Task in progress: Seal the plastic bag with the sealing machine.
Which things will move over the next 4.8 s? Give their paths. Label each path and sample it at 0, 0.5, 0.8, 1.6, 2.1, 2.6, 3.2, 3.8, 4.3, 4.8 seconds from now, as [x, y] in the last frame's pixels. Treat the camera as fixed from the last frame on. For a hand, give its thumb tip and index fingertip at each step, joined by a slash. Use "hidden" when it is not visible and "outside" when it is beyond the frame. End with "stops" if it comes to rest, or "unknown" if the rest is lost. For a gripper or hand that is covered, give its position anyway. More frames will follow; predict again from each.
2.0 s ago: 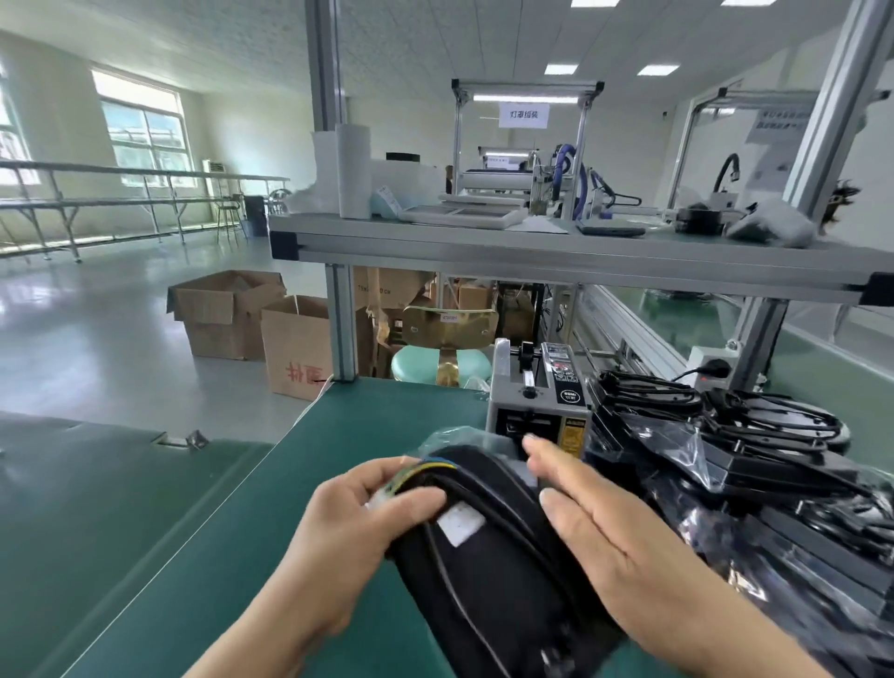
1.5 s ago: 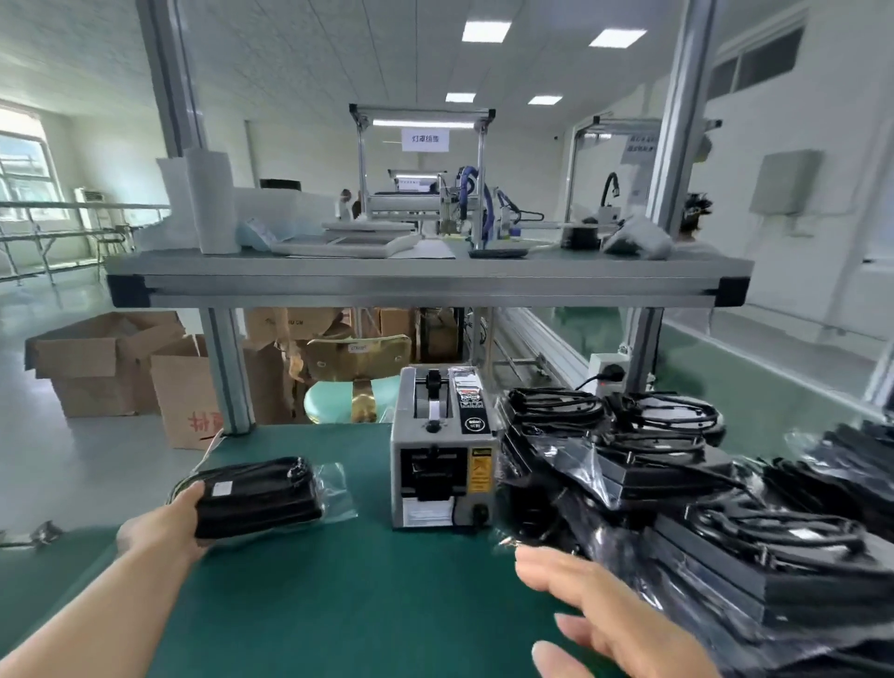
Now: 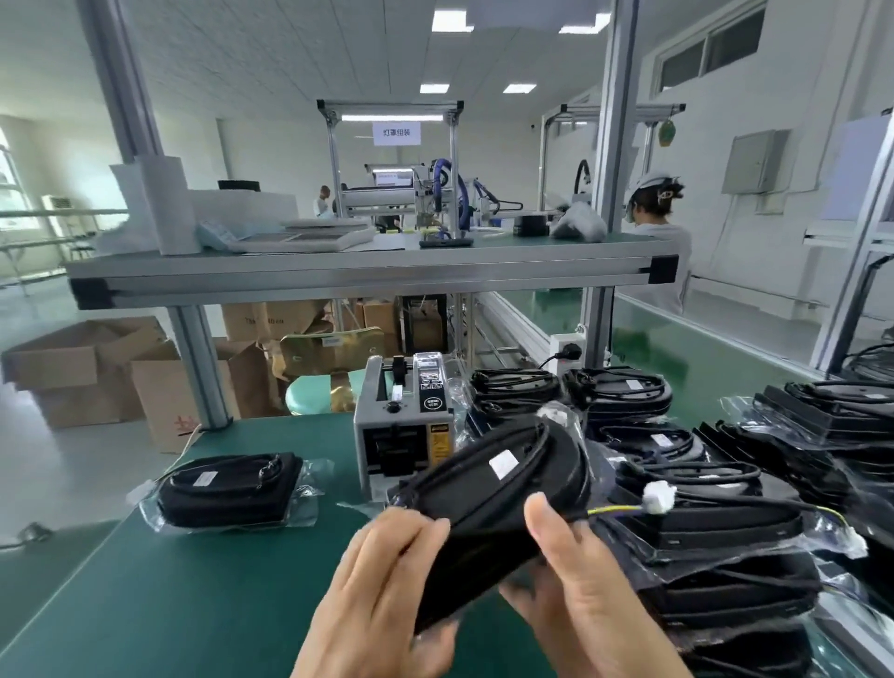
black device with cable and clear plastic wrap: [489, 506] [428, 601] [437, 610] [470, 563] [466, 551] stops
left hand: [451, 597]/[443, 520] [390, 505]/[432, 450] [434, 507]/[453, 506] [385, 457]/[393, 466] [399, 449]/[394, 452] [385, 444]/[378, 446] [396, 441]/[395, 448] [385, 448]/[374, 462] [392, 444]/[391, 447] [393, 441]/[386, 446]
right hand: [479, 523]/[478, 496] [442, 616]/[431, 510] [446, 628]/[429, 520] [455, 589]/[467, 498] [449, 589]/[461, 495] [450, 582]/[466, 491] stops

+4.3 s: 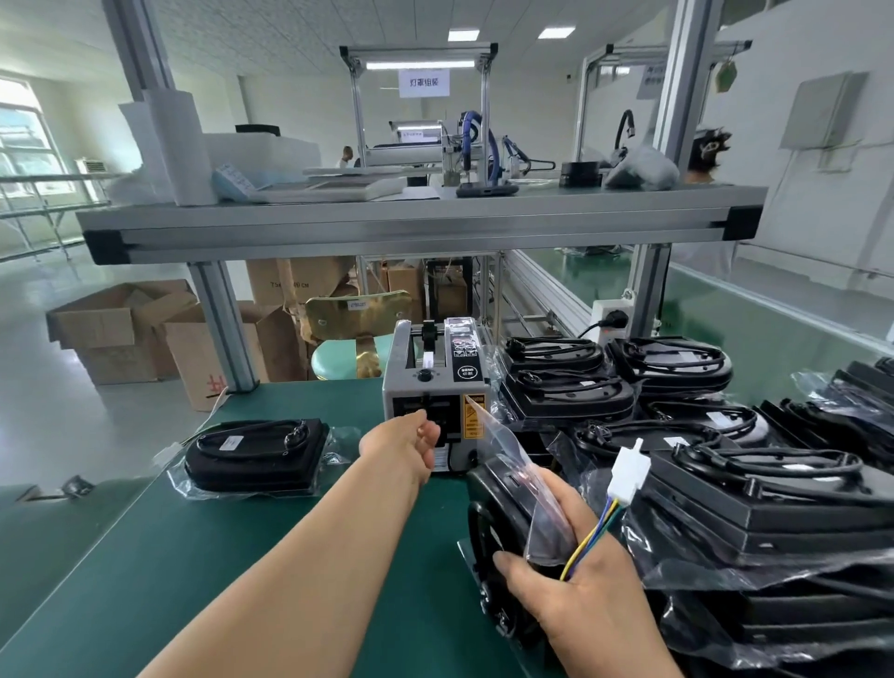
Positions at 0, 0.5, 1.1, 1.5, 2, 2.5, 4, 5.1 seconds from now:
left hand: [425, 415]/[423, 418] [426, 412]/[419, 417] [512, 474]/[498, 491] [516, 472]/[504, 492] [516, 475]/[502, 489] [490, 462]/[478, 481] [415, 432]/[427, 440] [526, 538]/[506, 555]
right hand: [490, 570]/[512, 472] [496, 566]/[516, 469] [498, 582]/[505, 482] [496, 575]/[508, 478] [498, 575]/[511, 477] [489, 577]/[498, 476] [509, 575]/[526, 517] [505, 588]/[519, 522]

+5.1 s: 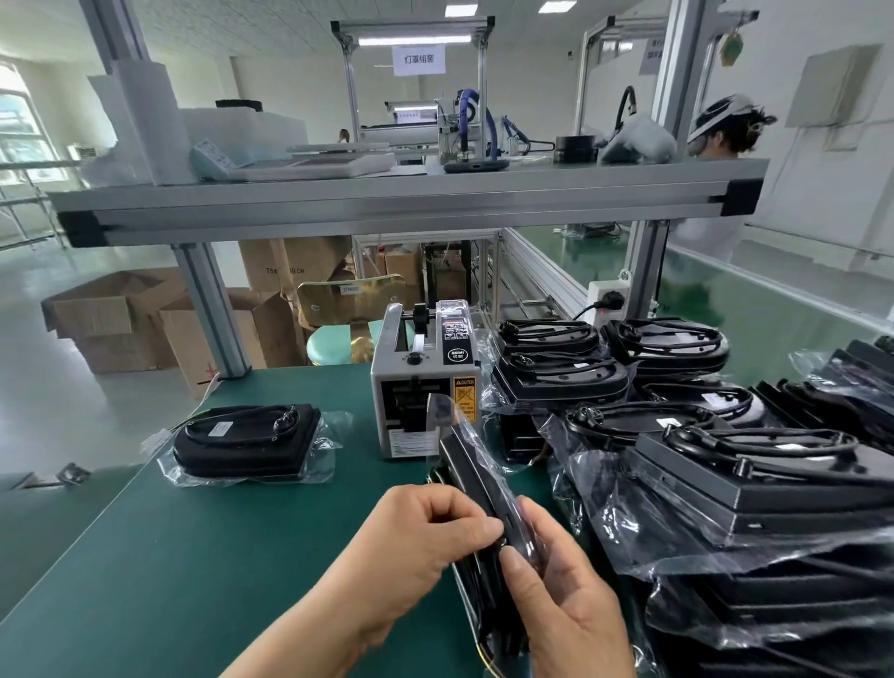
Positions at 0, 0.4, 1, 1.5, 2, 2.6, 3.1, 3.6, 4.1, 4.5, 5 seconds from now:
left hand: [511, 521]/[491, 538] [506, 507]/[495, 525] [503, 517]/[489, 524] [511, 518]/[485, 494] [518, 531]/[487, 504] [509, 532]/[477, 514] [410, 408]/[414, 413] [412, 405]/[403, 408] [480, 458]/[458, 471] [464, 435]/[454, 446] [459, 431]/[446, 438]
right hand: [491, 572]/[506, 505] [485, 574]/[501, 509] [483, 573]/[502, 508] [489, 573]/[504, 508] [446, 449]/[470, 430] [448, 422]/[466, 442] [482, 412]/[478, 438] [501, 415]/[482, 438] [482, 418]/[482, 456] stops

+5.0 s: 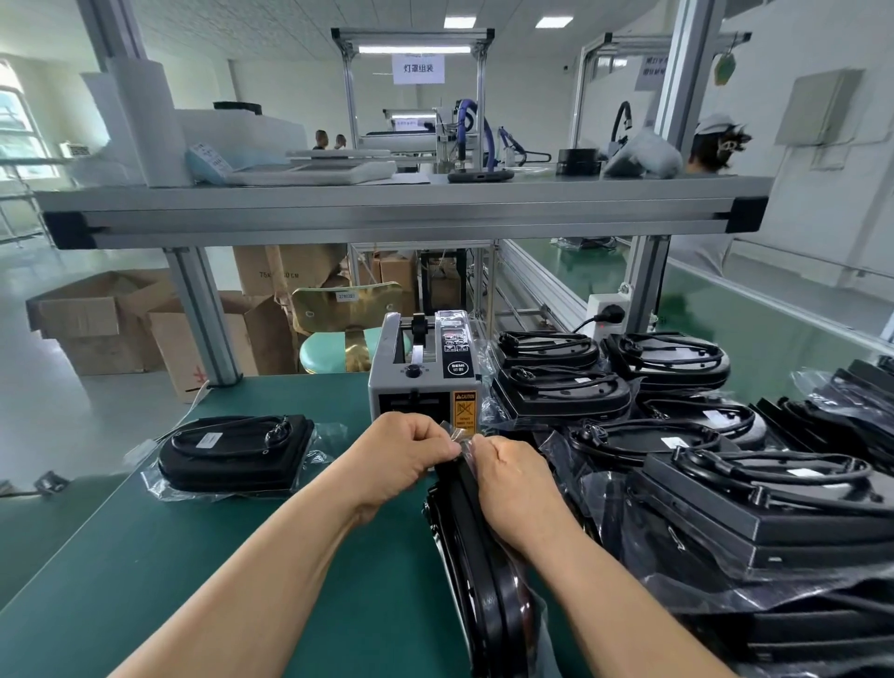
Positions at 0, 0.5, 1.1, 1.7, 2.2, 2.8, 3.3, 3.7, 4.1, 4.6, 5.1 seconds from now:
black device with cable and clear plastic wrap: [481, 559] [480, 560] [481, 560] [484, 560] [482, 559] [481, 560] [484, 561] [489, 562] [466, 541] [521, 550] [510, 524]
left hand: [459, 448]/[447, 457] [458, 449]/[441, 458] [436, 433]/[438, 454] [449, 436]/[444, 456] [460, 444]/[452, 461] [464, 445]/[451, 455] [466, 445]/[457, 450] [485, 447]/[469, 463] [494, 476]/[473, 453] [561, 564]/[543, 533] [551, 562]/[530, 528]
right hand: [479, 431]/[479, 479] [476, 431]/[480, 478] [485, 435]/[489, 481] [478, 421]/[469, 439] [478, 421]/[471, 441] [479, 424]/[472, 442] [479, 423]/[470, 444] [486, 427]/[479, 456] [501, 410]/[457, 401] [430, 470]/[487, 414] [541, 388]/[539, 424]

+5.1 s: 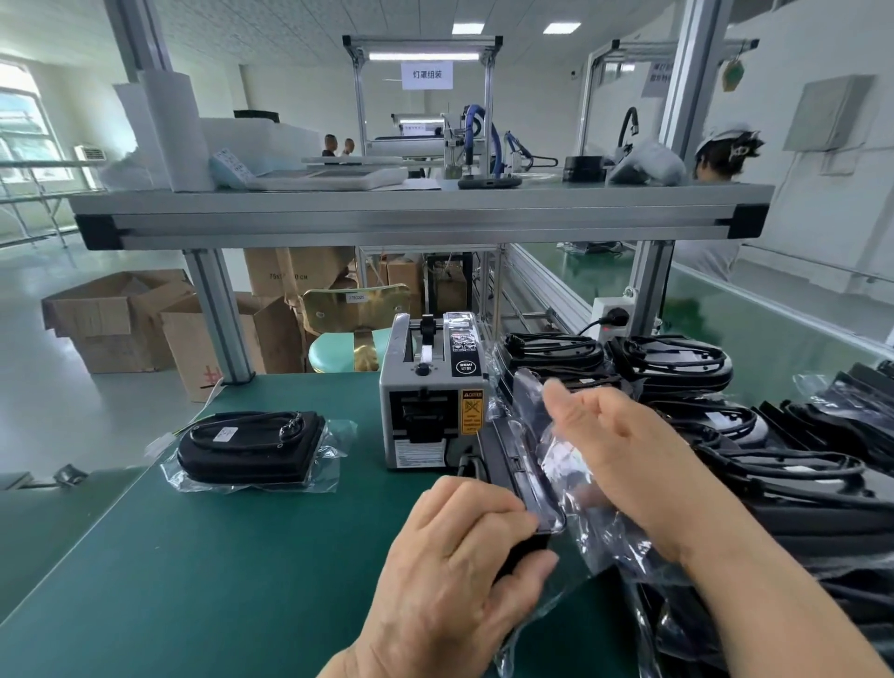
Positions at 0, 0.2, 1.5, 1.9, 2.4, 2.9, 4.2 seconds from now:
black device with cable and clear plastic wrap: [517, 510] [529, 513] [495, 545] [480, 556] stops
left hand: [555, 546]/[535, 514] [568, 556]/[556, 525] [454, 405]/[436, 425] [493, 504]/[479, 516] [485, 503]/[465, 520] [480, 516]/[457, 479] [492, 541]/[476, 487]
right hand: [547, 383]/[544, 419] [504, 443]/[542, 461] [511, 459]/[525, 479] [492, 478]/[492, 474] [483, 486]/[485, 475] [483, 486]/[482, 477] [483, 511]/[494, 492]

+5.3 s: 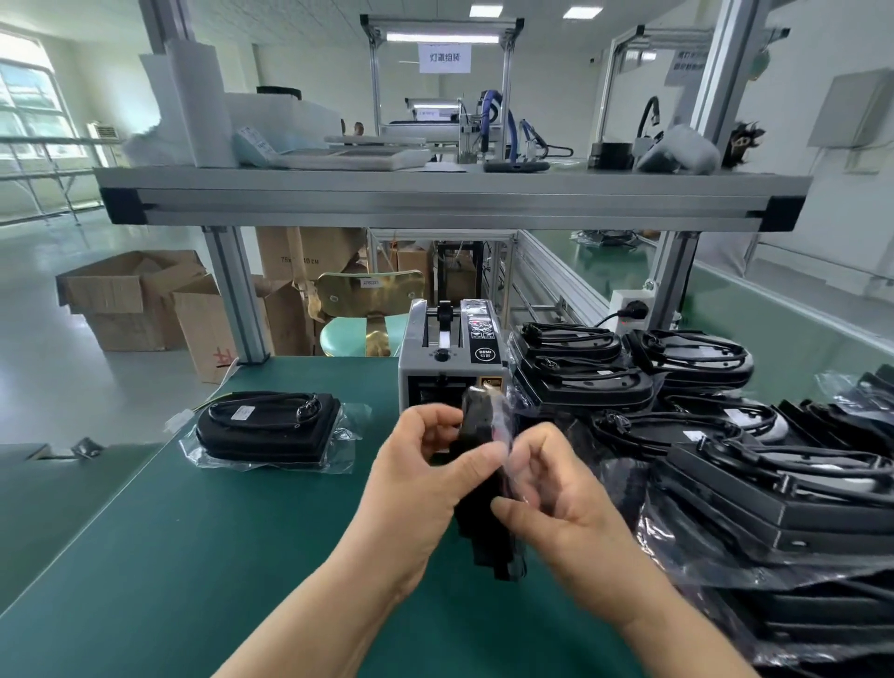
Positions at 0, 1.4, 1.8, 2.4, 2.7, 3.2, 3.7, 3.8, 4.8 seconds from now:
black device with cable and clear plastic wrap: [487, 482] [501, 540] [501, 544] [503, 534] [504, 532] [508, 541] [502, 551] stops
left hand: [507, 452]/[466, 416] [535, 611]/[495, 536] [538, 611]/[499, 547] [441, 398]/[448, 408] [438, 402]/[435, 402] [520, 511]/[498, 521] [527, 539]/[513, 547] [527, 542]/[510, 551] [502, 511]/[486, 533]
right hand: [494, 507]/[515, 484] [532, 582]/[537, 549] [501, 510]/[539, 509] [517, 503]/[537, 521] [513, 506]/[534, 521] [514, 508]/[528, 525] [505, 508]/[519, 518] [505, 507]/[519, 519] [497, 506]/[510, 519]

